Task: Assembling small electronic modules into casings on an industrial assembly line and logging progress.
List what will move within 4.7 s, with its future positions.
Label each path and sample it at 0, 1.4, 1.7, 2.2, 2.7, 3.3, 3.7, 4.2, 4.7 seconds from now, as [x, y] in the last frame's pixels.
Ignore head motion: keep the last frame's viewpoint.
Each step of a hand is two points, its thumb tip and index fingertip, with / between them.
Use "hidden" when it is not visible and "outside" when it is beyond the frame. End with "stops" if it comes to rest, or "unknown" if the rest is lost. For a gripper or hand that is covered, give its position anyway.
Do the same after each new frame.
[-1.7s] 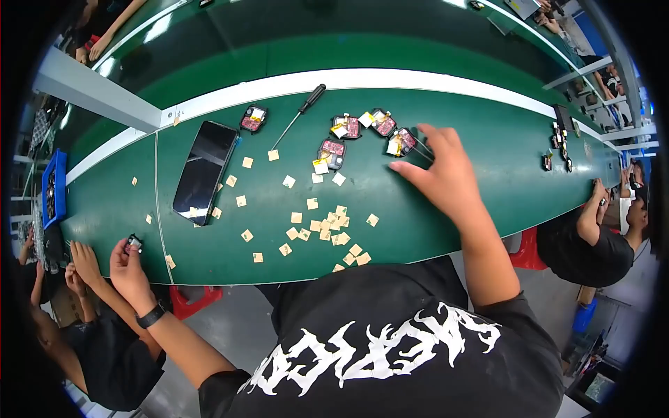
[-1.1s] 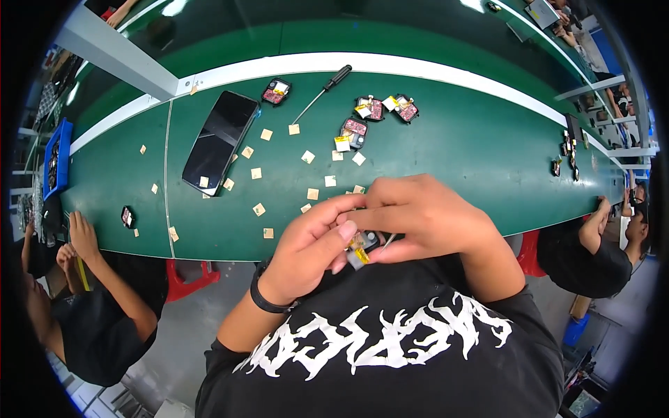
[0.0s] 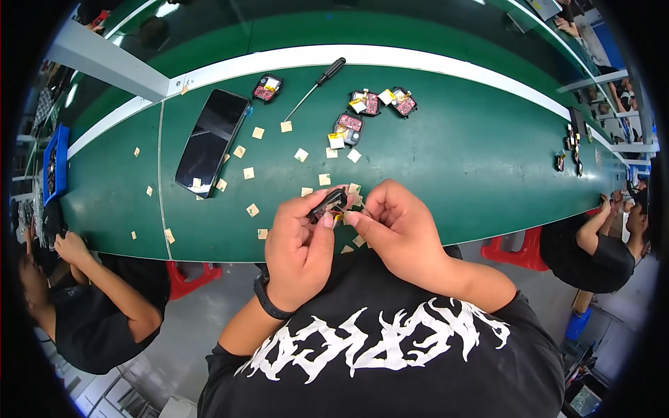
black module casing with red circuit board: [329, 205] [327, 206] [331, 207] [331, 206] [332, 207] [324, 211] [317, 205] [314, 209] [291, 195]
metal tweezers: [363, 207] hidden hidden hidden hidden hidden hidden hidden [324, 220]
left hand: [329, 219]/[324, 193] [328, 214]/[325, 196] [332, 214]/[327, 197] [333, 213]/[327, 199] [330, 219]/[329, 202] [323, 224]/[322, 208] [315, 216]/[313, 197] [316, 220]/[312, 201] [303, 210]/[294, 182]
right hand: [353, 215]/[368, 218] [352, 227]/[350, 202] [367, 224]/[347, 205] [354, 223]/[353, 211] [346, 217]/[346, 215] [337, 211]/[361, 209] [338, 201]/[347, 200] [331, 203]/[348, 209] [322, 216]/[309, 191]

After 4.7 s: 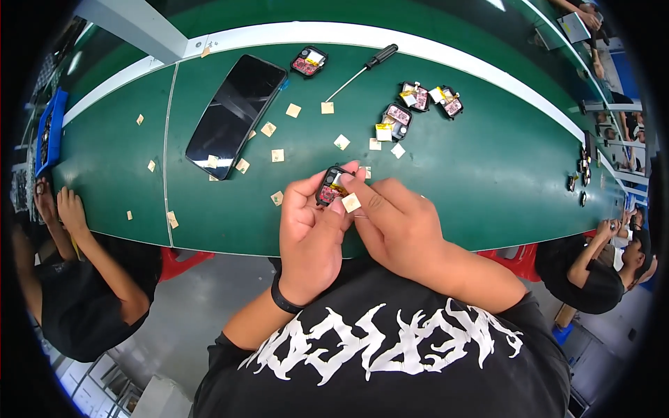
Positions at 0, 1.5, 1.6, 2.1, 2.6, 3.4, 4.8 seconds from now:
black module casing with red circuit board: [333, 186] [386, 241] [386, 241] [361, 235] [263, 203] [105, 193] hidden
black module casing with red circuit board: [395, 121] [395, 121] [395, 121] [395, 121] [395, 121] [382, 182] [363, 210]
metal tweezers: [361, 216] hidden hidden hidden hidden hidden [398, 211]
square adhesive backing paper: [351, 203] [415, 198] [415, 198] hidden hidden hidden hidden
left hand: [338, 202]/[330, 170] [351, 256]/[368, 204] [350, 256]/[367, 203] [345, 241]/[358, 200] [257, 210]/[254, 180] [364, 217]/[350, 166] [364, 216]/[371, 195]
right hand: [357, 211]/[348, 183] [388, 226]/[382, 218] [389, 226]/[382, 217] [373, 246]/[366, 241] [370, 212]/[370, 193] [379, 195]/[380, 177] [395, 223]/[400, 219]

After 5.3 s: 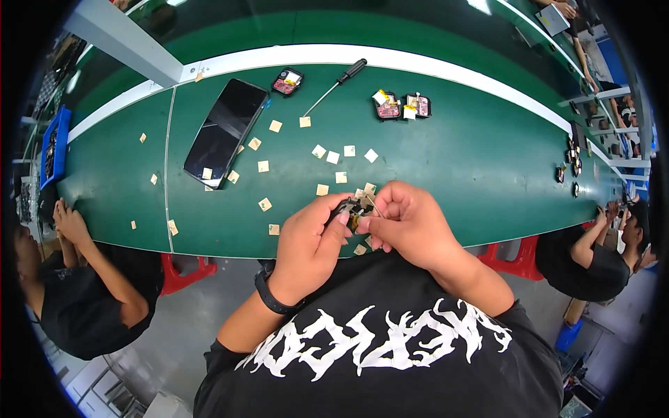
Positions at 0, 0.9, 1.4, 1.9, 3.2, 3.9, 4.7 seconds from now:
black module casing with red circuit board: [347, 212] [338, 210] [339, 207] [337, 216] [346, 213] [342, 232] [338, 243]
square adhesive backing paper: hidden hidden [353, 203] [359, 183] hidden [401, 203] [389, 203]
left hand: [344, 216]/[350, 200] [340, 216]/[347, 193] [339, 218]/[346, 188] [339, 229]/[351, 197] [348, 223]/[356, 207] [331, 246]/[357, 207] [329, 259]/[350, 215]
right hand: [364, 219]/[376, 218] [360, 211]/[360, 210] [353, 215]/[351, 217] [345, 219]/[363, 208] [373, 220]/[364, 209] [400, 217]/[398, 205] [410, 283]/[393, 263]

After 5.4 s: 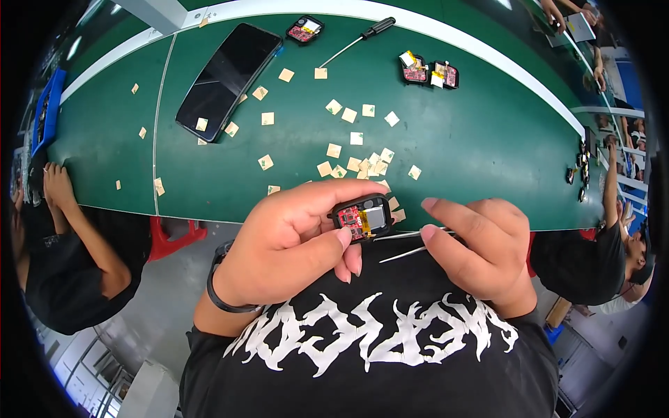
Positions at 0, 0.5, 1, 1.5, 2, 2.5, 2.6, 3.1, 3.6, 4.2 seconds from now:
black module casing with red circuit board: [362, 217] [368, 224] [368, 223] [368, 223] [368, 225] [364, 220] [365, 219] [359, 222] [354, 214] [340, 194]
metal tweezers: [410, 243] [397, 245] [393, 247] [390, 250] [388, 254] [384, 247] [384, 246] [377, 251] [374, 243] [365, 221]
left hand: [344, 231]/[375, 189] [347, 235]/[380, 195] [346, 235]/[378, 199] [344, 235]/[378, 201] [346, 238]/[382, 206] [351, 218]/[377, 201] [351, 215]/[377, 202] [348, 220]/[376, 207] [342, 216]/[369, 196] [337, 213]/[361, 175]
right hand: [435, 232]/[431, 224] [435, 241]/[426, 231] [431, 246]/[423, 234] [431, 249]/[422, 236] [430, 252]/[421, 244] [426, 245]/[419, 236] [424, 245]/[419, 237] [420, 250]/[409, 240] [417, 241]/[407, 232] [408, 226]/[399, 213]

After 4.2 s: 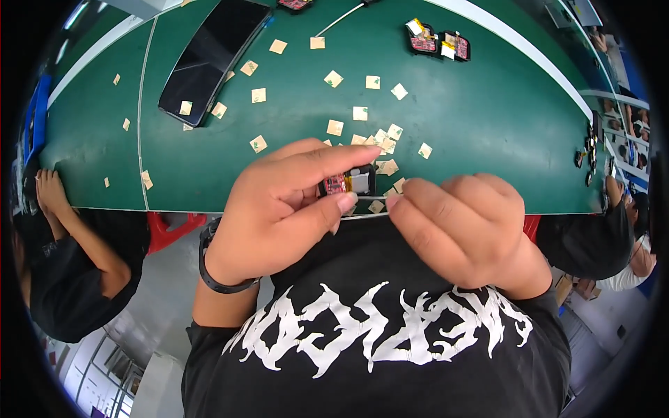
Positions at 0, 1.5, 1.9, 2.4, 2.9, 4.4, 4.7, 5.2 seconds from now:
black module casing with red circuit board: [348, 181] [331, 174] [115, 157] [81, 145] [81, 145] hidden hidden hidden
black module casing with red circuit board: [455, 46] [455, 46] [459, 46] [379, 111] [338, 125] [340, 135] [336, 133] [341, 141]
metal tweezers: [374, 206] hidden [466, 48] [443, 79] [403, 131] [379, 139] [375, 141] [380, 123]
left hand: [342, 197]/[369, 154] [308, 205]/[334, 149] [116, 162]/[116, 152] [336, 159]/[322, 93] [347, 140]/[343, 110] [345, 143]/[345, 125] [341, 143]/[347, 128] [352, 149]/[363, 137]
right hand: [422, 211]/[413, 198] [444, 164]/[455, 134] [454, 70]/[462, 43] [379, 139]/[396, 95] [401, 140]/[412, 141] [386, 149]/[406, 145] [383, 150]/[401, 145] [352, 139]/[347, 110]

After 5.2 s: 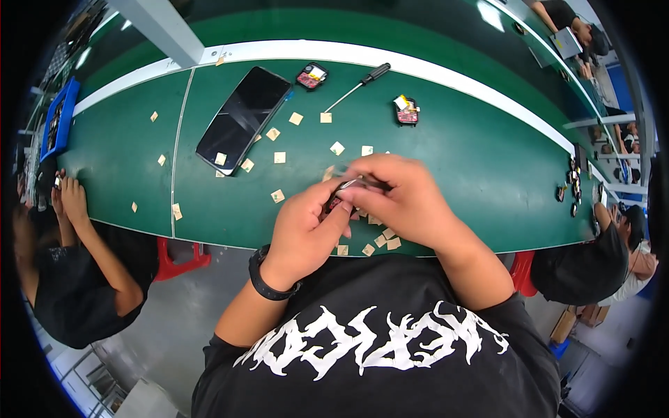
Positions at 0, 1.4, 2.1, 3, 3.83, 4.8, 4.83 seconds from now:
metal tweezers: [370, 185] [378, 195] [362, 160] [363, 162] [371, 176] [374, 136] [374, 135]
left hand: [349, 205]/[358, 195] [345, 199]/[359, 185] [341, 197]/[353, 173] [345, 204]/[344, 172] [333, 209]/[343, 185] [147, 162]/[124, 158] [163, 165]/[143, 156]
right hand: [349, 197]/[346, 175] [358, 197]/[360, 191] [345, 187]/[349, 182] [347, 186]/[348, 188] [351, 197]/[351, 195] [427, 154]/[443, 123] [412, 151]/[430, 112]

